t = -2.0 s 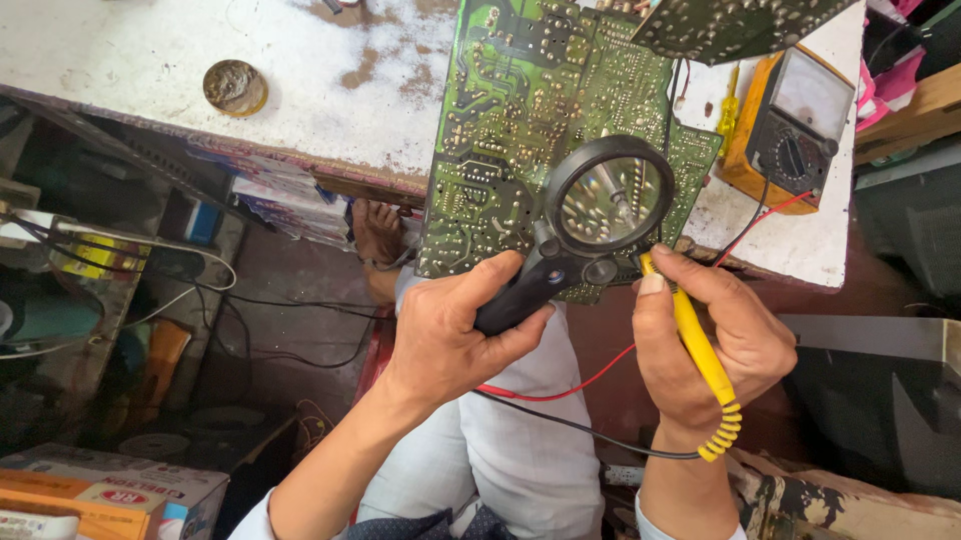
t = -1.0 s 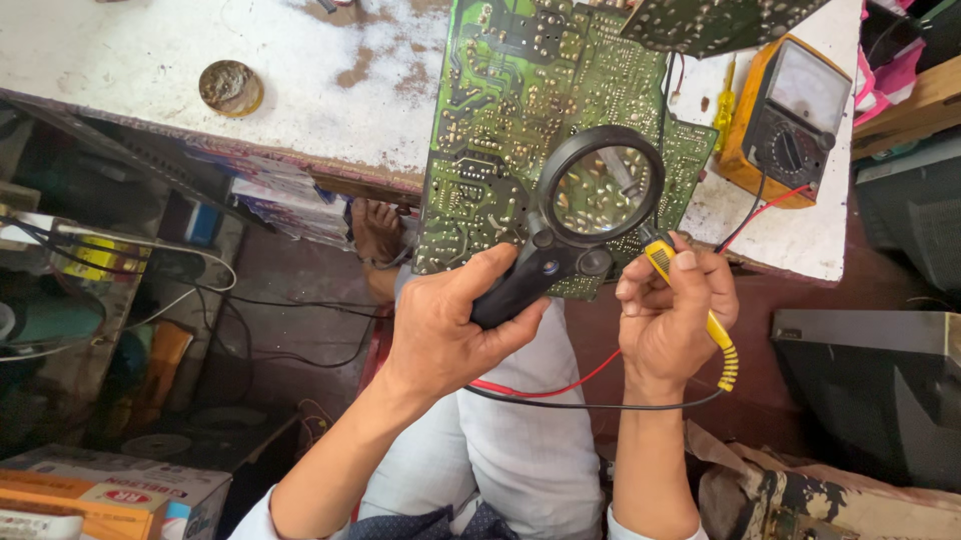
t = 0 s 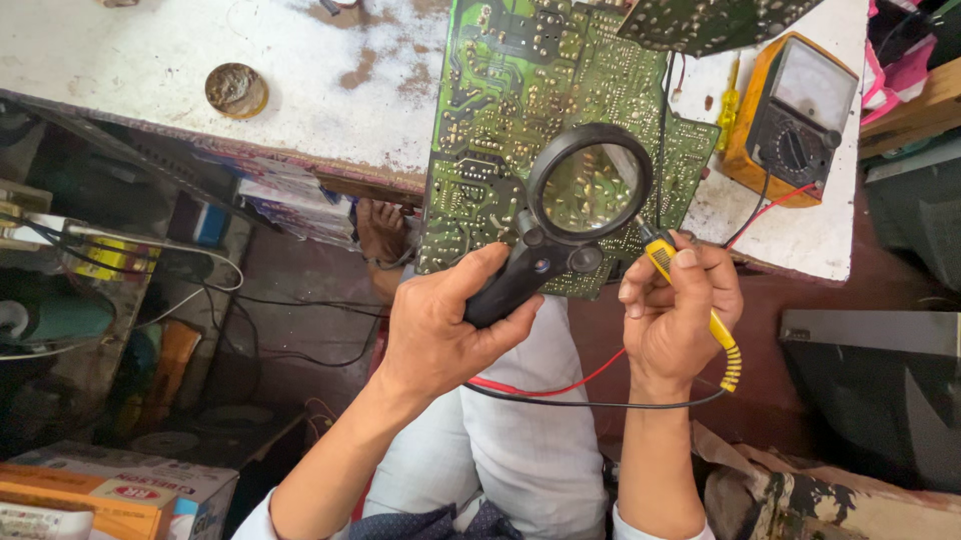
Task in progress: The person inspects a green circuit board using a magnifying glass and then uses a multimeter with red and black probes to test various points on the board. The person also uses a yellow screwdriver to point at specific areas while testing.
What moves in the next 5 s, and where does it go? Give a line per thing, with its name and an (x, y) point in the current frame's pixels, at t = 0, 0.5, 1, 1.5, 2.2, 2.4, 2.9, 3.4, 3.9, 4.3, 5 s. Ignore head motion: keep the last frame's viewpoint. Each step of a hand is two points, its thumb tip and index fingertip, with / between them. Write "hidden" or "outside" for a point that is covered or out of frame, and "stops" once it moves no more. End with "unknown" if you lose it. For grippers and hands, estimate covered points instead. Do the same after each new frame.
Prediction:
black magnifying glass: (557, 237) (570, 240) (587, 217) (586, 219) (585, 217) (584, 214) (586, 202) (587, 201) (590, 195) (592, 196) (580, 197)
yellow soldering iron: (665, 261) (673, 263) (682, 252) (679, 242) (682, 251) (681, 249) (683, 244) (685, 246) (686, 246) (686, 245) (677, 234)
left hand: (534, 301)/(506, 250) (542, 303)/(517, 252) (560, 285)/(530, 231) (559, 286)/(530, 231) (555, 287)/(526, 232) (557, 285)/(527, 230) (558, 272)/(530, 216) (559, 272)/(532, 213) (562, 264)/(535, 205) (564, 268)/(536, 206) (554, 269)/(523, 206)
right hand: (687, 254)/(676, 245) (698, 259)/(685, 247) (707, 252)/(697, 242) (707, 241)/(693, 242) (712, 249)/(697, 246) (709, 249)/(696, 247) (712, 242)/(696, 239) (714, 243)/(695, 238) (717, 246)/(698, 241) (715, 244)/(700, 235) (705, 231)/(691, 224)

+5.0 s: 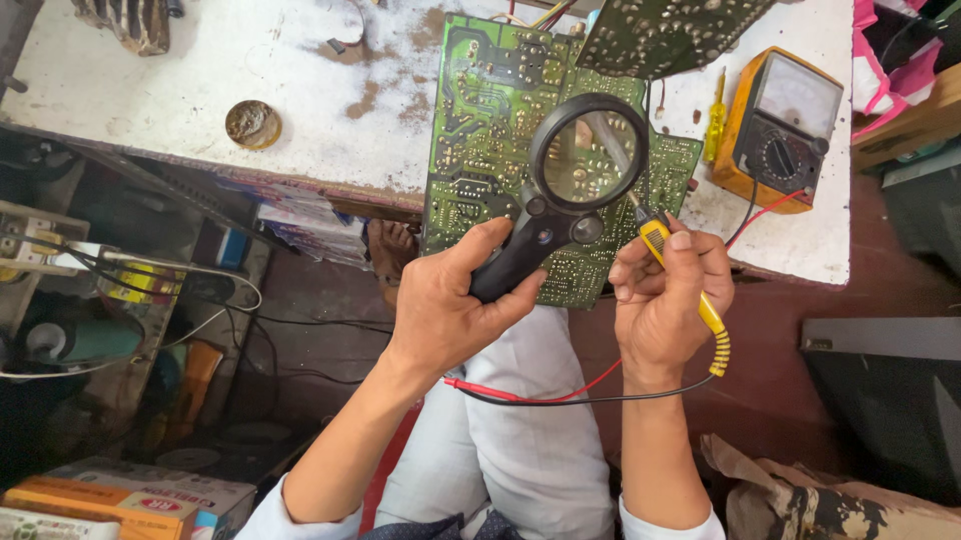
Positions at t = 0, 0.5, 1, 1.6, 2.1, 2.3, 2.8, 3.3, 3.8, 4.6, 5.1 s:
left hand: (539, 277)/(508, 220) (537, 276)/(509, 220) (538, 270)/(507, 216) (536, 263)/(504, 210) (540, 275)/(511, 220) (543, 280)/(517, 228) (547, 284)/(522, 234) (546, 282)/(521, 232) (547, 281)/(519, 227) (538, 276)/(510, 222) (538, 275)/(509, 220)
right hand: (683, 238)/(671, 232) (682, 239)/(671, 234) (686, 243)/(674, 237) (689, 245)/(674, 237) (694, 252)/(681, 243) (696, 252)/(682, 247) (689, 253)/(678, 244) (685, 249)/(676, 240) (685, 241)/(677, 234) (677, 235)/(665, 232) (676, 232)/(663, 230)

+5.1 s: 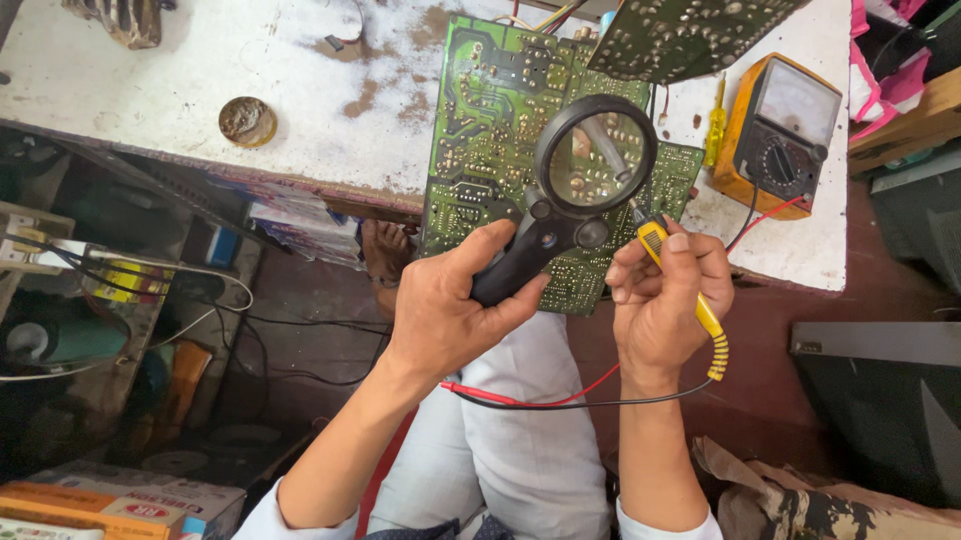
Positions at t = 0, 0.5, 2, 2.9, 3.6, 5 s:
black magnifying glass: (566, 213) (564, 202) (547, 180) (436, 190) (299, 296) (306, 297)
yellow soldering iron: (655, 241) (656, 241) (654, 248) (670, 272) (643, 307) (776, 346)
left hand: (541, 281)/(513, 224) (540, 271)/(510, 211) (528, 256)/(493, 195) (451, 266)/(422, 224) (342, 344)/(323, 324) (344, 346)/(327, 327)
right hand: (681, 239)/(667, 236) (682, 240)/(669, 231) (681, 246)/(667, 240) (697, 272)/(684, 267) (669, 308)/(660, 289) (803, 345)/(774, 354)

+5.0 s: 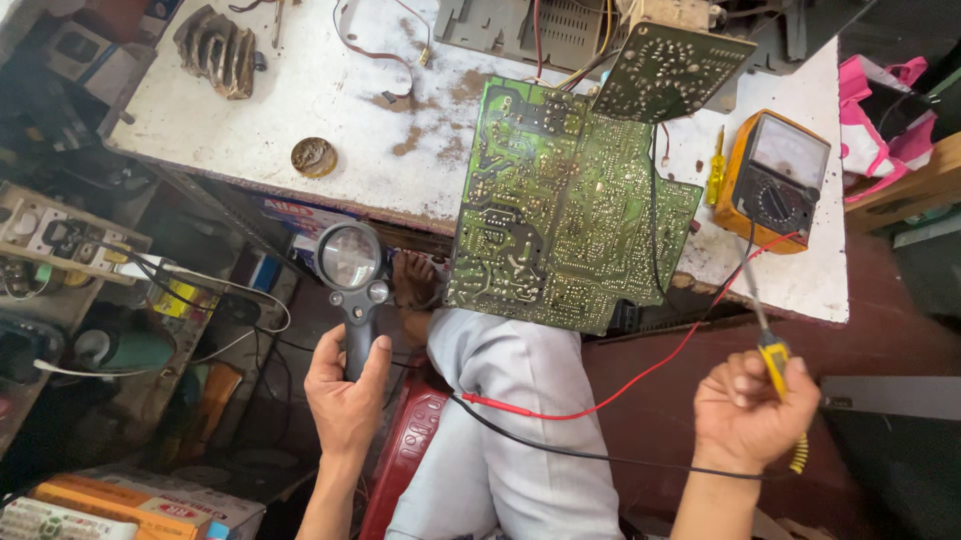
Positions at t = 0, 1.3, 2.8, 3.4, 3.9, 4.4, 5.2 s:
black magnifying glass: (356, 295) (386, 243) (380, 173) stops
yellow soldering iron: (775, 361) (825, 410) (755, 409) (758, 407) (755, 408) (764, 413) (743, 393)
left hand: (383, 341)/(369, 325) (404, 287)/(387, 271) unknown
right hand: (800, 361)/(773, 368) (854, 421)/(824, 411) (793, 423)/(775, 395) (794, 422)/(776, 396) (778, 425)/(764, 402) (796, 432)/(780, 402) (773, 412)/(760, 384)

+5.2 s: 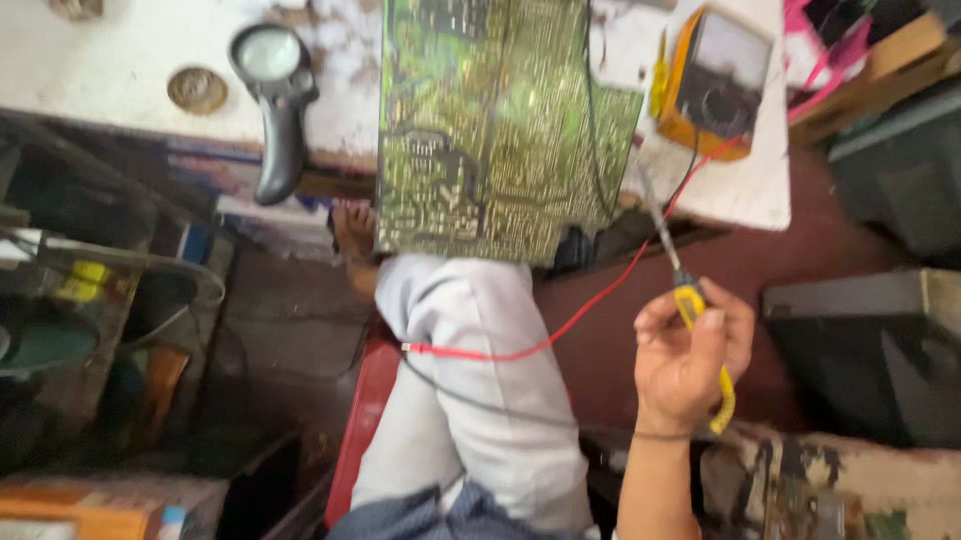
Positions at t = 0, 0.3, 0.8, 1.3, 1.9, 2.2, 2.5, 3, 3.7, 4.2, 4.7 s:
yellow soldering iron: (689, 305) (708, 310) (698, 306) (599, 338) (317, 319) (86, 170) outside (33, 42) (41, 39) stops
red multimeter probe: (444, 353) (444, 353) (444, 353) (444, 353) (444, 353) (444, 353) (444, 353) (444, 353) (477, 418) (498, 419) (518, 366)
left hand: (480, 523)/(450, 474) (446, 464)/(417, 415) (444, 437)/(409, 385) outside/(391, 509) (352, 354)/(354, 327) (104, 207)/(91, 180) (6, 86)/outside (31, 80)/outside (457, 411)/(456, 382) (494, 433)/(496, 419) (476, 360)/(485, 356)
right hand: (718, 320)/(706, 294) (733, 330)/(724, 307) (723, 318)/(713, 298) (602, 352)/(614, 315) (341, 352)/(335, 280) (391, 346)/(387, 305) (551, 323)/(550, 310) (589, 347)/(591, 322) (464, 370)/(468, 358) (519, 353)/(521, 346) (500, 369)/(502, 356)

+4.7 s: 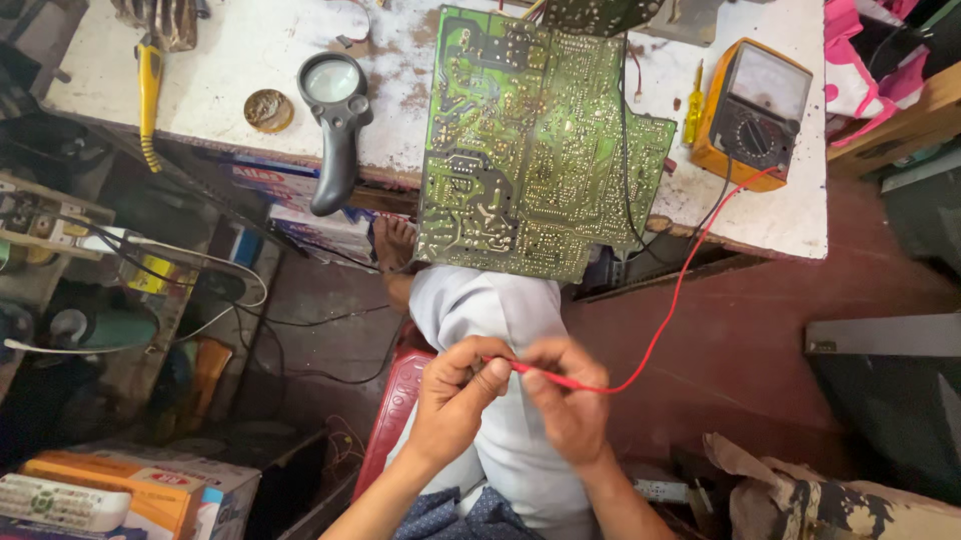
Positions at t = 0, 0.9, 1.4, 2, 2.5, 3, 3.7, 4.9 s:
red multimeter probe: (542, 375) (573, 219) (577, 212) (597, 236) (594, 230) (589, 166) (587, 137) (620, 118)
left hand: (502, 367)/(510, 363) (416, 359)/(390, 357) (417, 364)/(387, 367) (421, 358)/(391, 356) (421, 359)/(387, 353) (421, 359)/(387, 360) (420, 356)/(388, 356) (432, 351)/(402, 345)
right hand: (525, 376)/(527, 365) (567, 220)/(571, 201) (568, 208)/(577, 200) (586, 234)/(594, 225) (582, 233)/(589, 219) (577, 162)/(581, 147) (574, 139)/(582, 122) (581, 130)/(592, 111)

